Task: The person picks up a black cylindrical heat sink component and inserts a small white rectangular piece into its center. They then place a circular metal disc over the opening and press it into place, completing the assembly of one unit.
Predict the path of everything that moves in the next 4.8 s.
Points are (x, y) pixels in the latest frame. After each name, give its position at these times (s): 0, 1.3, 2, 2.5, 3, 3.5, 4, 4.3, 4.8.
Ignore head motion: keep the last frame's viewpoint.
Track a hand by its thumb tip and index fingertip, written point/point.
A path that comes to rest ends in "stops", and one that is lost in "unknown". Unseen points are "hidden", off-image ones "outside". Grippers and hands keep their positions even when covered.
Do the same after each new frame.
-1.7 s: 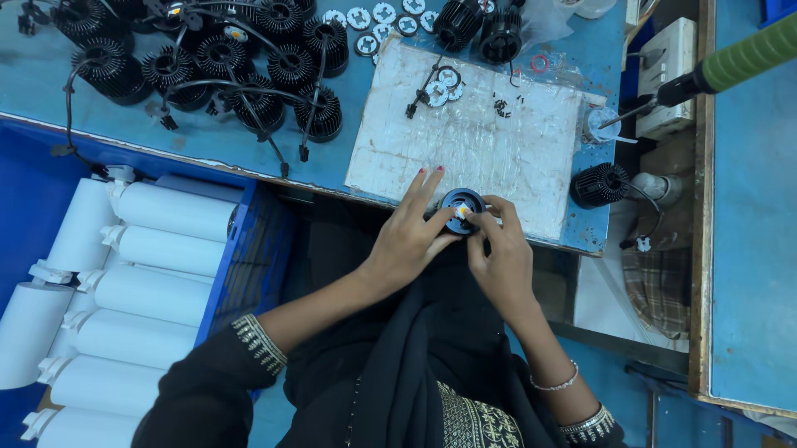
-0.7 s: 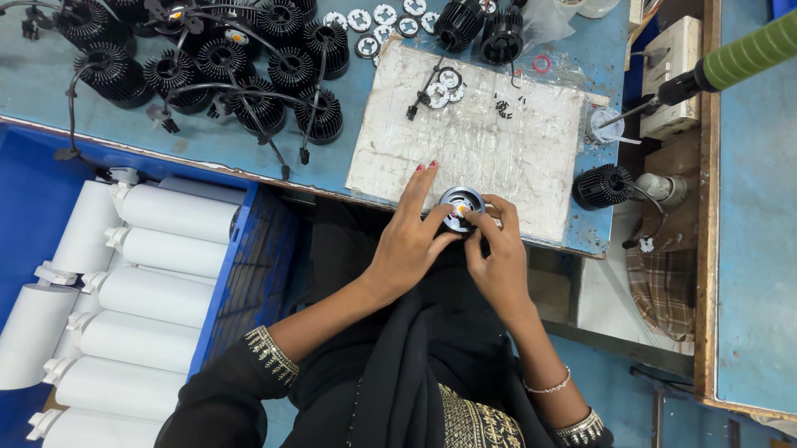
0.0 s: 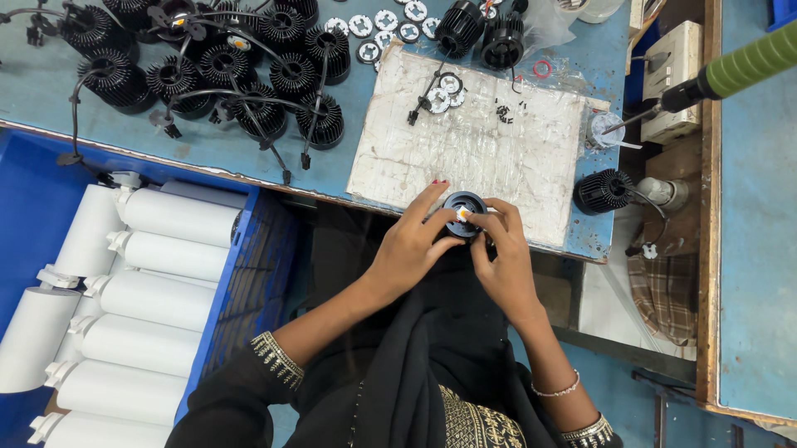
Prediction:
right hand: (479, 235)/(468, 218) (486, 235)/(476, 213) (492, 238)/(477, 213) (497, 246)/(472, 218) (503, 245)/(470, 224) (499, 251)/(469, 227) (491, 255)/(468, 224) (484, 256)/(471, 220) (486, 245)/(471, 218)

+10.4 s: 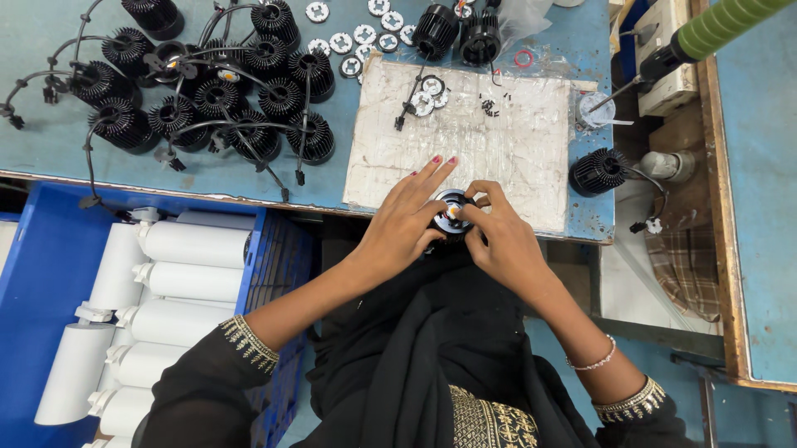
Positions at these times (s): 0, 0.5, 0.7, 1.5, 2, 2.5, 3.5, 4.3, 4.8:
round white holder disc: (421, 103) (421, 103) (421, 103) (421, 103) (423, 101) (444, 142) (457, 163) stops
left hand: (441, 238)/(447, 209) (443, 245)/(451, 187) (444, 243)/(451, 201) (445, 240)/(449, 195) (443, 237)/(442, 185) (445, 240)/(442, 185) (441, 231)/(430, 158) (418, 228)/(402, 184) (457, 249)/(450, 161)
right hand: (473, 231)/(459, 217) (476, 226)/(460, 215) (485, 223)/(470, 212) (486, 174)/(473, 164) (427, 118)/(431, 91) (457, 161)/(456, 132) (444, 239)/(456, 183) (446, 245)/(454, 185) (482, 206)/(484, 168)

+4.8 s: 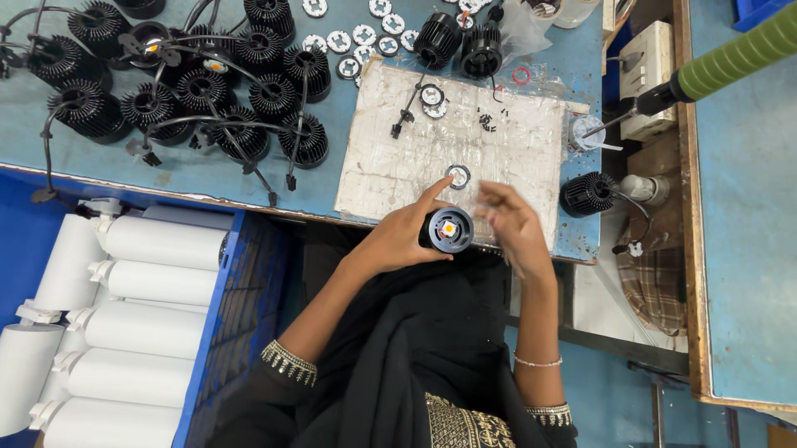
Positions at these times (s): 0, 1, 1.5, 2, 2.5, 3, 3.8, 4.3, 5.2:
round white holder disc: (457, 177) (459, 188) (469, 190) (453, 229) stops
left hand: (451, 263)/(450, 175) (451, 262)/(450, 179) (450, 263)/(452, 181) (450, 260)/(454, 191) (453, 254)/(446, 213) (452, 252)/(441, 216) (447, 250)/(454, 219) stops
right hand: (478, 221)/(480, 182) (467, 206)/(461, 176) (468, 207)/(472, 176) (455, 248)/(461, 215) (453, 242)/(458, 218) (447, 236)/(462, 218) (447, 234)/(466, 219) (445, 255)/(465, 201) (459, 250)/(462, 214)

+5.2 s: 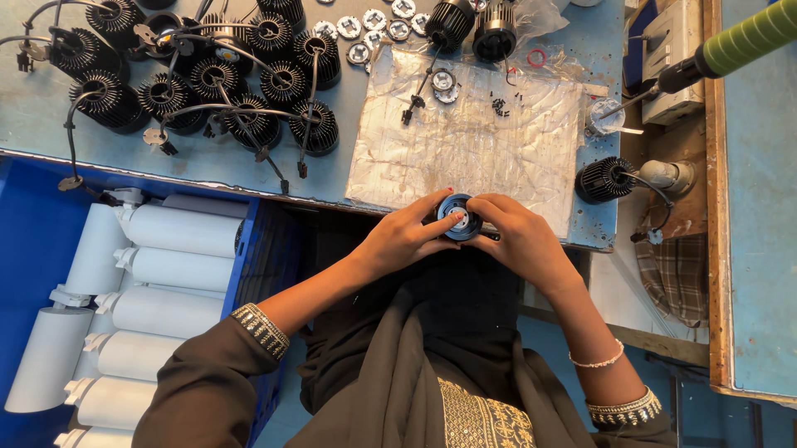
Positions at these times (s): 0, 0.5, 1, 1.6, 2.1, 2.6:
left hand: (452, 249)/(463, 214) (463, 234)/(463, 212) (454, 227)/(465, 206) (453, 227)/(467, 201) (455, 230)/(462, 203) (459, 228)/(458, 203)
right hand: (467, 242)/(471, 205) (469, 240)/(475, 207) (466, 241)/(474, 207) (450, 241)/(468, 193) (458, 242)/(468, 199) (458, 243)/(466, 202)

